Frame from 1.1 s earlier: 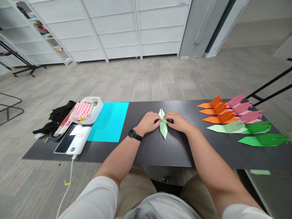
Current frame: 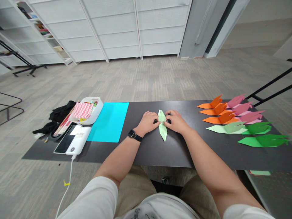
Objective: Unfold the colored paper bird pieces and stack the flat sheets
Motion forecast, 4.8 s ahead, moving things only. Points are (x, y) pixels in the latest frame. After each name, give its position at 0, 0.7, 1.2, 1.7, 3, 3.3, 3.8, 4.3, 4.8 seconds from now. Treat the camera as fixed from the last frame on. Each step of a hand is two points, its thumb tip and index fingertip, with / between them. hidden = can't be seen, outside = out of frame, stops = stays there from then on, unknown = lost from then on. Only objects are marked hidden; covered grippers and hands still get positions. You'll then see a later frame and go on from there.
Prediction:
light green paper bird: (162, 125) (162, 124) (162, 125) (162, 125) (162, 125) (162, 122) (165, 114) (163, 113) (163, 120)
left hand: (160, 123)/(158, 123) (160, 122)/(158, 115) (160, 123)/(160, 118) (160, 123)/(158, 120) (159, 123)/(160, 124) (159, 119)/(160, 121) (160, 117)/(162, 112) (159, 116)/(158, 112) (160, 114)/(159, 113)
right hand: (164, 122)/(165, 123) (164, 122)/(164, 118) (164, 122)/(163, 117) (164, 122)/(164, 120) (166, 122)/(165, 121) (168, 121)/(163, 118) (169, 114)/(166, 113) (166, 117)/(165, 114) (166, 115)/(166, 113)

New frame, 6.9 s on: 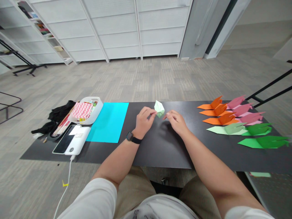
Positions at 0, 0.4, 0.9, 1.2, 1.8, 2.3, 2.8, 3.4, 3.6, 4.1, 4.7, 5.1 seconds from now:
light green paper bird: (159, 109) (163, 109) (164, 109) (162, 108) (165, 113) (162, 120) (162, 123) stops
left hand: (156, 113)/(156, 114) (160, 118)/(162, 118) (160, 116)/(159, 114) (158, 115)/(157, 116) (155, 114)/(158, 112) (159, 118)/(158, 118) (159, 120)/(158, 122) (159, 122)/(158, 122) (160, 121)/(160, 119) (159, 119)/(160, 116) (160, 121)/(162, 118) (161, 121)/(162, 119)
right hand: (166, 114)/(163, 120) (168, 113)/(167, 113) (167, 113)/(168, 113) (168, 112)/(167, 112) (171, 112)/(171, 112) (167, 115)/(166, 116) (164, 121)/(164, 121) (165, 122)/(166, 122) (165, 121)/(166, 123) (164, 121)/(165, 123) (171, 113)/(169, 110) (171, 114)/(168, 112)

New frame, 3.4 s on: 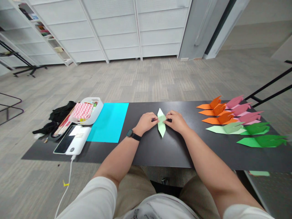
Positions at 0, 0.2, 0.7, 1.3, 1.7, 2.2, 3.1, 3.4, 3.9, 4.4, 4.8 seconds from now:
left hand: (158, 121)/(158, 122) (160, 121)/(159, 118) (159, 119)/(159, 116) (160, 121)/(162, 118) (161, 121)/(162, 119) (161, 121)/(161, 118) (161, 119)/(161, 117) (159, 119)/(160, 117) stops
right hand: (165, 121)/(165, 121) (164, 121)/(166, 122) (164, 121)/(165, 122) (171, 112)/(169, 110) (170, 114)/(167, 112) (170, 114)/(168, 112) (171, 115)/(170, 115) (169, 116)/(169, 115) (169, 115)/(170, 116) (167, 115)/(168, 116) (167, 116)/(167, 114)

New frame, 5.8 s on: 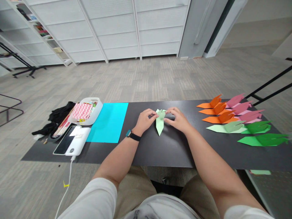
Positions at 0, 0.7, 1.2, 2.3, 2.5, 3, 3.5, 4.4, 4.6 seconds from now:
light green paper bird: (160, 120) (161, 122) (161, 123) (221, 108) (260, 127) (242, 141) (234, 140) (238, 141) (238, 141)
left hand: (157, 116)/(157, 117) (158, 122)/(157, 122) (157, 122)/(157, 122) (152, 112)/(153, 113) (152, 113)/(153, 113) (153, 114)/(153, 114) (153, 114)/(154, 114) stops
right hand: (164, 119)/(165, 114) (164, 122)/(164, 122) (164, 122)/(165, 122) (229, 111)/(226, 112) (279, 132)/(275, 131) (250, 147)/(250, 152) (240, 146)/(239, 148) (237, 143)/(238, 141) (198, 124)/(198, 120)

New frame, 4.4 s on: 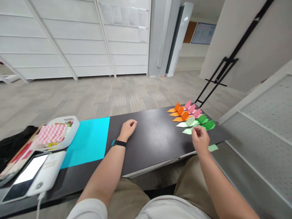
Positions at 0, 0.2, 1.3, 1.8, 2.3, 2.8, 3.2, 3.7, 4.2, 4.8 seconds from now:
light green paper bird: (192, 130) (192, 130) (192, 130) (192, 130) (192, 130) (192, 130) (192, 130) (193, 128) (177, 129) (141, 119)
left hand: (136, 123)/(137, 124) (137, 123)/(138, 125) (140, 122)/(138, 128) (141, 122)/(136, 128) (137, 118)/(138, 128) (131, 116)/(133, 123) (123, 115)/(124, 119) (137, 128)/(139, 127) (143, 134)/(144, 132) (141, 119)/(140, 118)
right hand: (193, 130)/(193, 129) (169, 122)/(169, 120) (145, 121)/(146, 125) (145, 122)/(145, 125) (145, 122)/(145, 124) (146, 122)/(145, 124) (163, 119)/(161, 121) (198, 129)/(203, 126) (183, 126)/(184, 129) (145, 117)/(143, 118)

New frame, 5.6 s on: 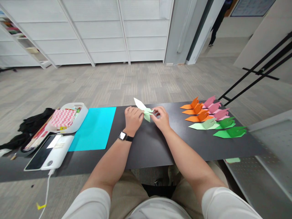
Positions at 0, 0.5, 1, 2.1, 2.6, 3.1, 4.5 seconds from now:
right hand: (151, 113)/(151, 111) (152, 112)/(152, 111) (153, 113)/(152, 109) (150, 113)/(153, 114) (147, 119)/(148, 114) (148, 116)/(148, 113) (149, 114)/(151, 111)

